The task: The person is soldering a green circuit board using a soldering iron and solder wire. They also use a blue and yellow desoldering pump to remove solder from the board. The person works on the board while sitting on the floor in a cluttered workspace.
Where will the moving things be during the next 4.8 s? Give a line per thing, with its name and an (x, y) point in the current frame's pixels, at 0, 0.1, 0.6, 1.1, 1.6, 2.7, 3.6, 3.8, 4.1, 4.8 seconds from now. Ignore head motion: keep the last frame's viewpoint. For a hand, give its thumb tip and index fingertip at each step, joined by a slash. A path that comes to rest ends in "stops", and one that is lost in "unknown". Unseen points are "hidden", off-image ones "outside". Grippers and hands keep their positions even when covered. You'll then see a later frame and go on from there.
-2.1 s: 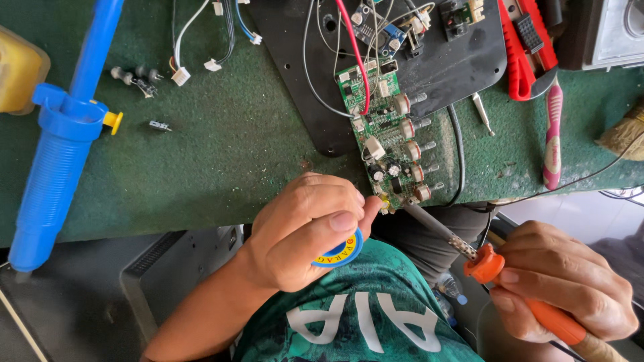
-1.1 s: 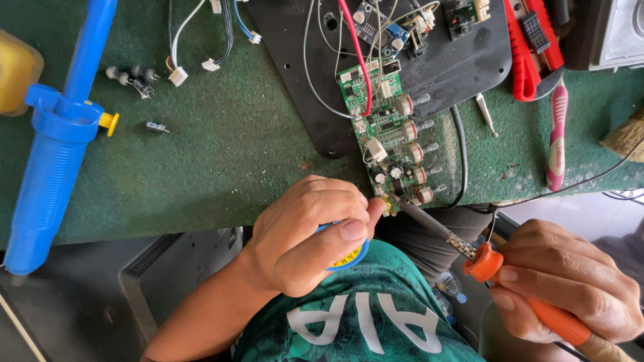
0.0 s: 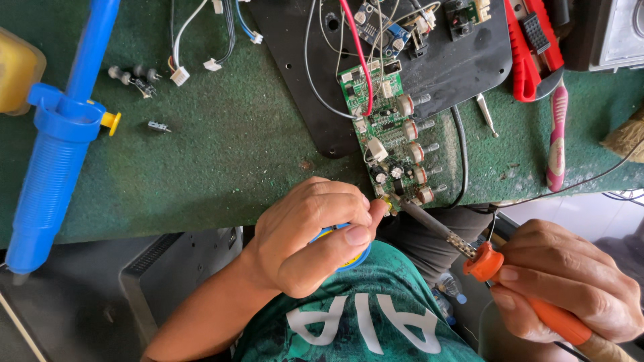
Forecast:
orange-handled soldering iron: (523, 296) (523, 296) (523, 296) (523, 296) (525, 297) (544, 301) (573, 312) (572, 308) (574, 310) (580, 307)
blue solder wire spool with yellow label: (342, 247) (342, 248) (341, 249) (342, 248) (347, 246) (225, 188) stops
blue and yellow desoldering pump: (69, 113) (69, 113) (69, 113) (69, 113) (69, 113) (69, 113) outside outside outside outside
left hand: (365, 227)/(365, 220) (366, 227)/(366, 219) (375, 222)/(367, 225) (372, 224)/(370, 223) (375, 222)/(375, 221) (207, 223)/(134, 186) outside outside unknown
right hand: (495, 292)/(507, 271) (495, 291)/(506, 271) (494, 290)/(508, 270) (497, 291)/(510, 273) (497, 292)/(509, 270) (506, 283)/(519, 270) (533, 292)/(537, 286) (529, 289)/(535, 286) (531, 289)/(539, 288) (534, 289)/(542, 285)

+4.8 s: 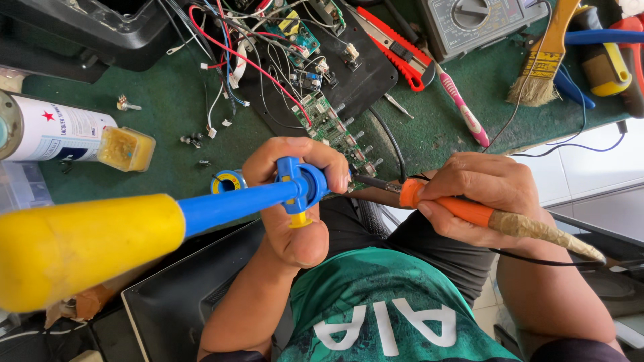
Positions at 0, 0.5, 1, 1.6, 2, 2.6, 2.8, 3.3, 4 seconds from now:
orange-handled soldering iron: (455, 206) (455, 206) (527, 235) (555, 284) (502, 335) (562, 263) (494, 253) (460, 228) (447, 218)
blue solder wire spool with yellow label: (229, 183) (229, 183) (229, 183) (229, 183) (229, 183) (229, 183) (229, 183) (229, 183) (260, 206)
blue and yellow desoldering pump: (297, 187) (302, 183) (179, 247) (330, 282) (395, 295) (298, 252) (232, 223) (184, 227) (219, 216)
left hand: (309, 246)/(302, 153) (316, 241)/(307, 151) (172, 341)/(185, 208) (357, 319)/(340, 269) (413, 353)/(383, 280) (312, 289)/(307, 230) (260, 242)/(254, 203) (243, 210)/(200, 202) (278, 231)/(233, 199)
right hand: (419, 202)/(425, 198) (419, 201)/(426, 197) (488, 227)/(494, 217) (561, 302)/(547, 272) (507, 361)/(494, 324) (546, 254)/(556, 236) (474, 244)/(487, 235) (437, 226)/(447, 212) (422, 216)/(433, 203)

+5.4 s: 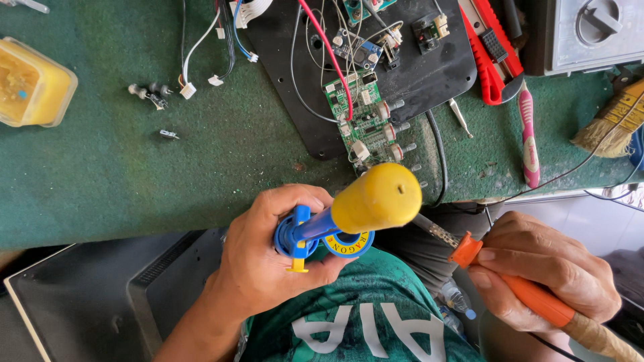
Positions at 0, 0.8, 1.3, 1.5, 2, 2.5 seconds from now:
orange-handled soldering iron: (511, 282) (511, 282) (510, 282) (510, 282) (511, 281) (547, 300)
blue solder wire spool with yellow label: (347, 236) (348, 242) (352, 242) (351, 242) (294, 225) (224, 181)
blue and yellow desoldering pump: (301, 232) (302, 235) (306, 236) (306, 236) (234, 246) (177, 213)
left hand: (344, 260)/(312, 205) (343, 263)/(311, 207) (343, 259)/(318, 207) (345, 259)/(318, 207) (305, 249)/(261, 225) (243, 194)/(170, 185)
right hand: (471, 264)/(489, 255) (473, 264)/(490, 257) (473, 265)/(489, 257) (471, 266)/(489, 258) (471, 266)/(489, 255) (511, 289)/(521, 274)

